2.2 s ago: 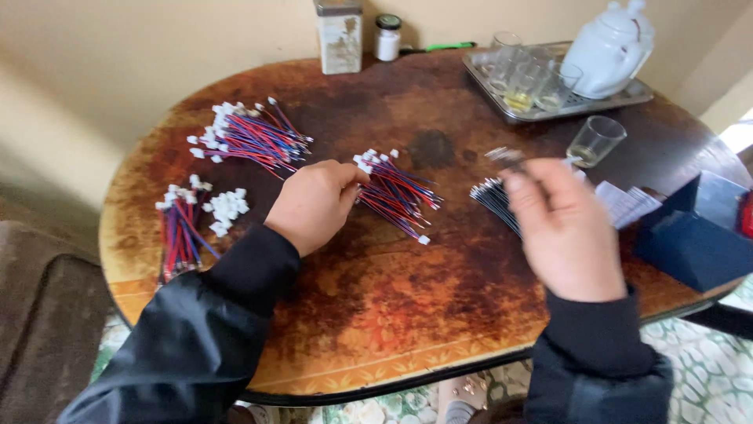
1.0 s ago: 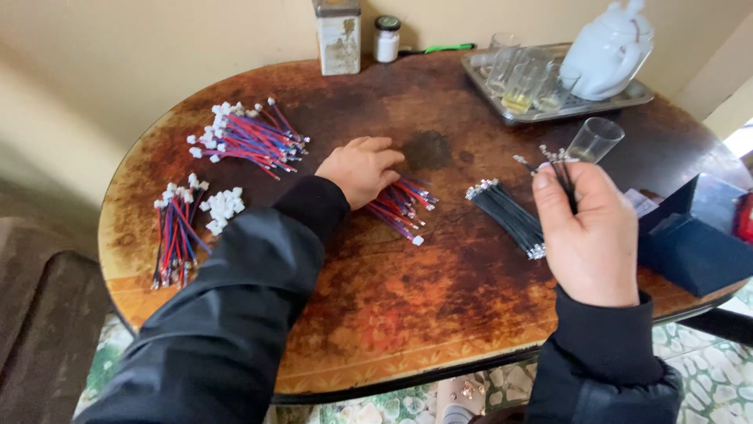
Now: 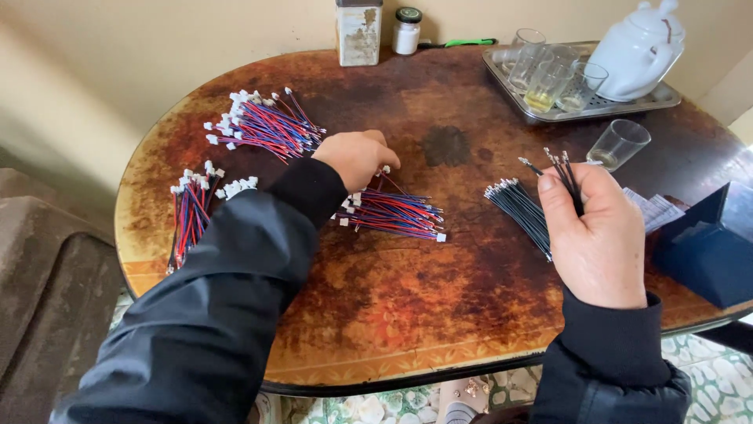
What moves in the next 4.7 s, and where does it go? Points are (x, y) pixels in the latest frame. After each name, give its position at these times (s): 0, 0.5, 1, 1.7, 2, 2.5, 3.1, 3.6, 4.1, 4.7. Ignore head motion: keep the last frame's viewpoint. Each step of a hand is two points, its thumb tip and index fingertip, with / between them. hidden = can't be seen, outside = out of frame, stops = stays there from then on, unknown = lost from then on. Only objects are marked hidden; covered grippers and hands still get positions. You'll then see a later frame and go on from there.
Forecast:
small bunch of black wires: (568, 183) (569, 184) (547, 190) (409, 225) (400, 230) (399, 233) (397, 230) (393, 231) (385, 232) (386, 237)
red and blue wire with white connector: hidden (383, 188) (399, 149) (376, 223) (375, 229) (372, 232) (369, 230) (383, 219) (389, 216) (368, 239)
left hand: (371, 169)/(395, 171) (368, 174)/(375, 179) (350, 132)/(352, 128) (358, 231)/(366, 217) (366, 241)/(369, 228) (369, 232)/(371, 228) (363, 231)/(367, 227) (355, 231)/(362, 225) (345, 230)/(350, 214) (349, 243)/(353, 222)
right hand: (548, 180)/(550, 182) (550, 182)/(551, 181) (525, 186)/(528, 182) (390, 233)/(393, 221) (382, 238)/(384, 228) (375, 230)/(372, 239) (372, 223)/(377, 249) (365, 230)/(366, 242) (366, 231)/(366, 234) (380, 240)/(375, 230)

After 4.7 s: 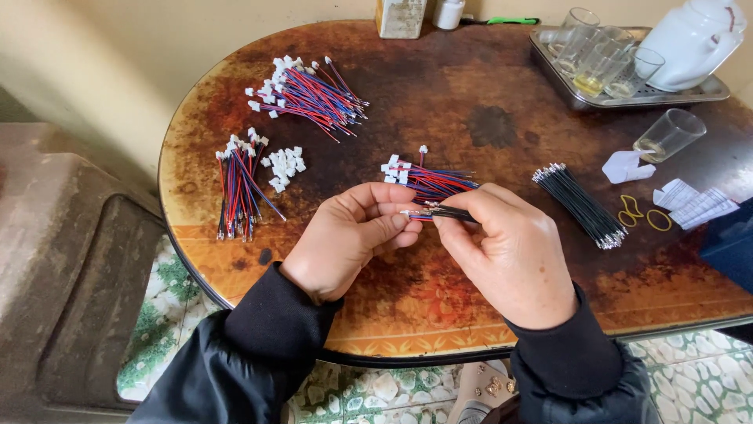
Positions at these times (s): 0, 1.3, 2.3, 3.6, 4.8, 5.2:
small bunch of black wires: (453, 213) (439, 218) (561, 153) (474, 210) (465, 208) (457, 211)
red and blue wire with white connector: (428, 216) (427, 215) (434, 246) stops
left hand: (405, 218)/(409, 198) (408, 225)/(411, 205) (377, 170)/(382, 168) (422, 207)/(427, 209) (411, 210)/(422, 204) (415, 212)/(423, 208)
right hand: (446, 216)/(443, 205) (430, 222)/(428, 214) (560, 166)/(545, 172) (443, 213)/(441, 211) (446, 213)/(446, 207) (438, 215)/(437, 203)

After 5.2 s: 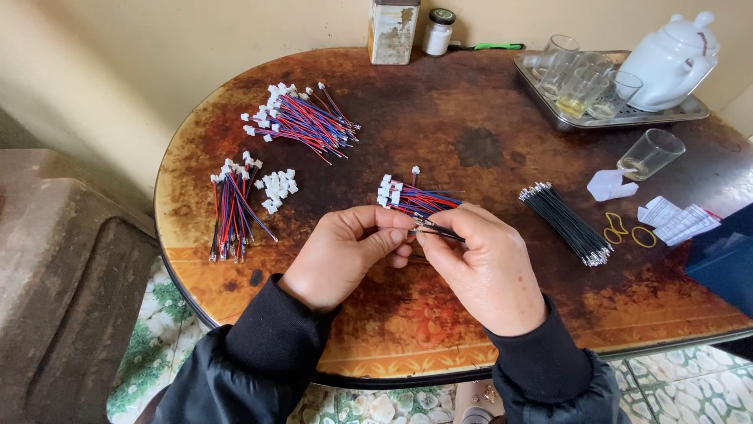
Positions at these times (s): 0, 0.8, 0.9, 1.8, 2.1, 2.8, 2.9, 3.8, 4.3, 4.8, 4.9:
small bunch of black wires: (442, 231) (537, 172) (526, 170) (479, 191) (417, 234) (420, 230) (421, 232) (445, 207) (436, 208) (429, 213) (429, 214)
red and blue wire with white connector: (416, 233) (424, 257) (414, 259) stops
red and blue wire with white connector: hidden hidden hidden hidden hidden (416, 141) (415, 130) (412, 198) (410, 212) (398, 208) (396, 209)
left hand: (404, 232)/(412, 227) (381, 241)/(388, 235) (374, 227)/(381, 219) (424, 174)/(404, 161) (414, 170)/(411, 169) (408, 117)/(412, 107) (415, 120)/(420, 113) (400, 205)/(403, 195) (402, 208)/(406, 210) (379, 197)/(384, 190) (377, 196)/(381, 188)
right hand: (424, 234)/(423, 223) (528, 187)/(508, 186) (522, 188)/(506, 190) (482, 208)/(479, 214) (432, 242)/(430, 237) (432, 239)/(429, 236) (433, 238)/(430, 235) (426, 209)/(423, 213) (419, 212)/(414, 218) (411, 211)/(411, 212) (410, 209)/(410, 211)

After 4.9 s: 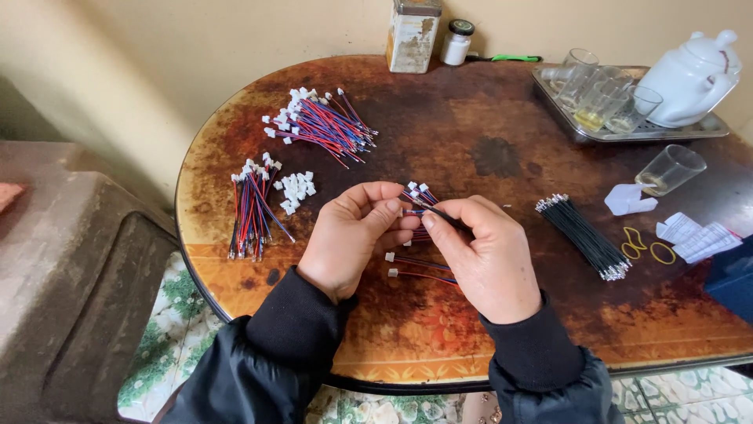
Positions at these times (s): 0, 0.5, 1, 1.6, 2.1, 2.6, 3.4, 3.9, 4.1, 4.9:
small bunch of black wires: (449, 219) (434, 212) (432, 210) (434, 210) (430, 211) (430, 216) (422, 229) (421, 188) (448, 153) (461, 252)
red and blue wire with white connector: (415, 213) (412, 215) (412, 217) (416, 216) (412, 218) (411, 216) (407, 190) (390, 186) (437, 138) (427, 273)
left hand: (396, 200)/(400, 193) (392, 206)/(395, 193) (395, 208)/(395, 195) (394, 207)/(395, 195) (397, 207)/(398, 197) (400, 206)/(400, 196) (365, 176)/(365, 170) (379, 180)/(375, 174) (396, 210)/(394, 186) (394, 237)/(393, 231)
right hand: (430, 214)/(430, 215) (426, 216)/(426, 209) (428, 217)/(427, 208) (429, 217)/(429, 212) (425, 218)/(423, 208) (421, 215)/(418, 207) (429, 236)/(420, 223) (402, 194)/(404, 186) (426, 165)/(429, 165) (452, 269)/(456, 257)

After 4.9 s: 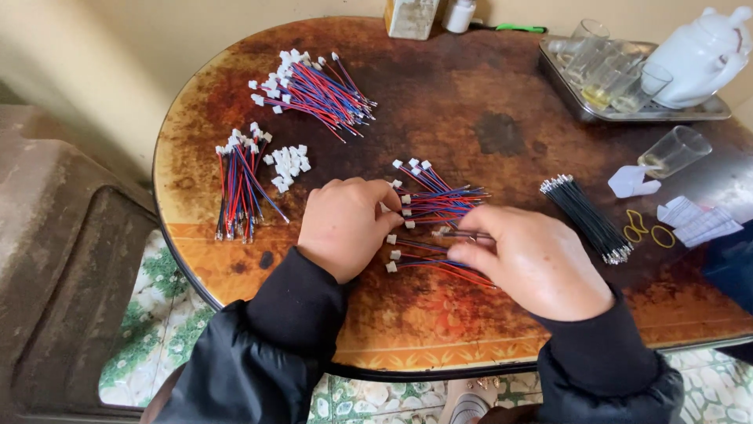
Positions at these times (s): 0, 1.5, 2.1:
small bunch of black wires: (465, 234) (448, 204) (456, 199)
left hand: (393, 217)/(392, 211) (415, 205)/(421, 200) (421, 193)/(422, 193)
right hand: (455, 252)/(458, 238) (437, 212)/(437, 197) (439, 203)/(437, 200)

